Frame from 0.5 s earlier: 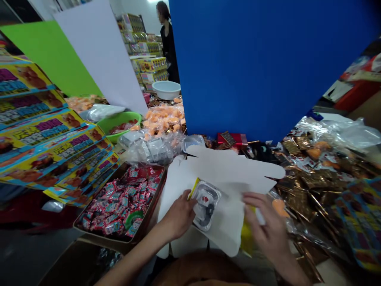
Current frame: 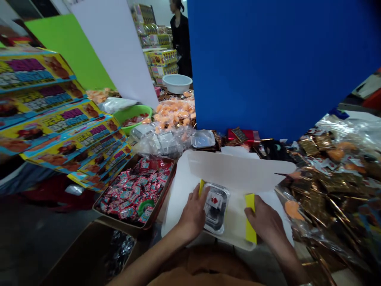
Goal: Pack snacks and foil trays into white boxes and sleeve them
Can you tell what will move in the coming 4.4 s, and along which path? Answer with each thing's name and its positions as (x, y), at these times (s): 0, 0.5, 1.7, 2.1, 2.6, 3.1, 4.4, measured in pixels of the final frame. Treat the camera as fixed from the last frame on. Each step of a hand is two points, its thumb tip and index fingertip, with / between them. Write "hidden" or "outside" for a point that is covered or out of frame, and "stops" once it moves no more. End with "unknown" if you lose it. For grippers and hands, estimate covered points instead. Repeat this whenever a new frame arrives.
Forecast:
yellow and blue printed box with white inside: (229, 208) (227, 203) (221, 197) (224, 196) (221, 200) (227, 199) (224, 197)
wooden sticks in clear wrapper: hidden hidden hidden hidden (285, 178) (206, 221) (213, 221)
orange snack in clear wrapper: (293, 210) (293, 210) (293, 210) (293, 210) (293, 210) (293, 210) (227, 223)
left hand: (198, 210)/(209, 188) (161, 171)/(162, 171) (233, 205)/(245, 186) (238, 197)/(241, 201) (236, 195)/(243, 197) (239, 196)/(248, 194) (236, 197)/(246, 185)
right hand: (250, 206)/(251, 204) (249, 197)/(249, 198) (241, 192)/(239, 193) (246, 208)/(237, 205) (288, 180)/(281, 179) (217, 217)/(211, 213) (235, 221)/(228, 224)

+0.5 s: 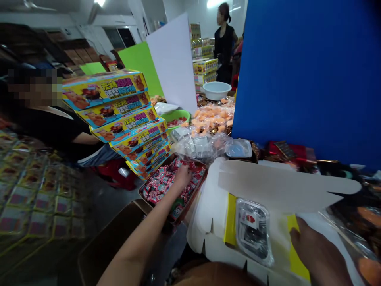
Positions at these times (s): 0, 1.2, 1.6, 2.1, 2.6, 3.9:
yellow and blue printed box with white inside: (265, 226) (263, 218) (265, 218) (261, 221) (274, 224) (272, 220)
silver foil tray: (253, 230) (243, 223) (241, 221) (241, 225) (238, 224) (241, 227)
wooden sticks in clear wrapper: hidden hidden hidden (365, 221) (239, 238) (248, 242)
orange snack in clear wrapper: (368, 269) (368, 269) (368, 269) (368, 269) (368, 269) (264, 250)
left hand: (194, 172)/(194, 172) (274, 231)/(294, 214) (279, 223)/(284, 229) (277, 221)/(286, 225) (283, 224)/(297, 225) (280, 223)/(295, 212)
right hand: (295, 228)/(293, 229) (285, 219)/(280, 218) (290, 241)/(277, 232) (370, 225)/(354, 219) (253, 239)/(245, 231) (276, 252)/(266, 252)

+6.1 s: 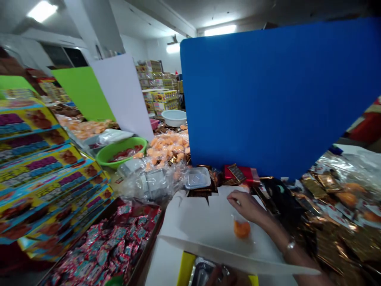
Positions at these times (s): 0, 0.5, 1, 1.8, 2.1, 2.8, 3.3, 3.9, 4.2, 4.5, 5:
yellow and blue printed box with white inside: hidden hidden (214, 265) (219, 285) (219, 279) (214, 271) (221, 280) (215, 275) (214, 272) (207, 273) (205, 277)
silver foil tray: hidden hidden (202, 270) outside outside outside outside outside (197, 271) (193, 278) (188, 277)
wooden sticks in clear wrapper: hidden hidden hidden hidden hidden hidden (205, 249) (240, 260) hidden hidden hidden
orange snack in clear wrapper: hidden (179, 159) (189, 153) outside (236, 274) (238, 275) (238, 275) outside (227, 271) (221, 255) (221, 255)
gold foil packet: hidden hidden hidden hidden hidden (343, 258) outside hidden hidden hidden hidden
right hand: (230, 200)/(229, 205) (182, 165)/(181, 166) (200, 161)/(198, 162) outside/(333, 279) (249, 278)/(238, 241) (339, 273)/(332, 260) outside outside/(221, 285) outside (259, 240)/(261, 222) (230, 227)/(230, 225)

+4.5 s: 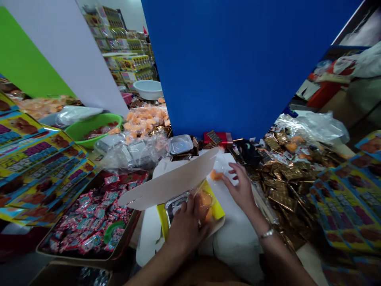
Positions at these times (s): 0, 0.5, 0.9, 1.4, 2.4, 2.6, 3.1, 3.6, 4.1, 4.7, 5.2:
yellow and blue printed box with white inside: (188, 207) (185, 206) (184, 205) (192, 209) (187, 209) (190, 217) (193, 228) (191, 216) (221, 256) (220, 264) (220, 263)
silver foil tray: (177, 211) (173, 211) (173, 211) (175, 215) (179, 226) hidden hidden hidden hidden hidden hidden
left hand: (207, 223)/(199, 199) (201, 206)/(190, 194) (184, 212)/(182, 190) unknown
right hand: (223, 178)/(226, 166) (202, 172)/(203, 172) (206, 179)/(201, 177) (209, 200)/(206, 185) (207, 198)/(206, 185) (206, 211)/(205, 190) (220, 226)/(206, 206) (218, 215)/(213, 183) unknown

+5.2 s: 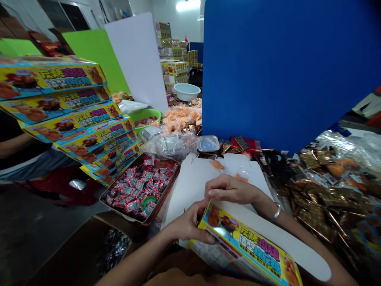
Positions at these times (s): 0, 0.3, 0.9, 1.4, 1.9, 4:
yellow and blue printed box with white inside: (247, 245) (247, 245) (248, 251) (220, 232) (223, 223) (219, 201)
left hand: (215, 249)/(223, 216) (215, 248)/(223, 218) (218, 248)/(225, 218) (194, 210)/(197, 195) (196, 204)/(196, 187) (209, 202)/(210, 197)
right hand: (209, 197)/(213, 206) (210, 199)/(214, 205) (206, 220)/(207, 221) (279, 224)/(264, 224) (262, 189)/(258, 199) (295, 169)/(295, 174)

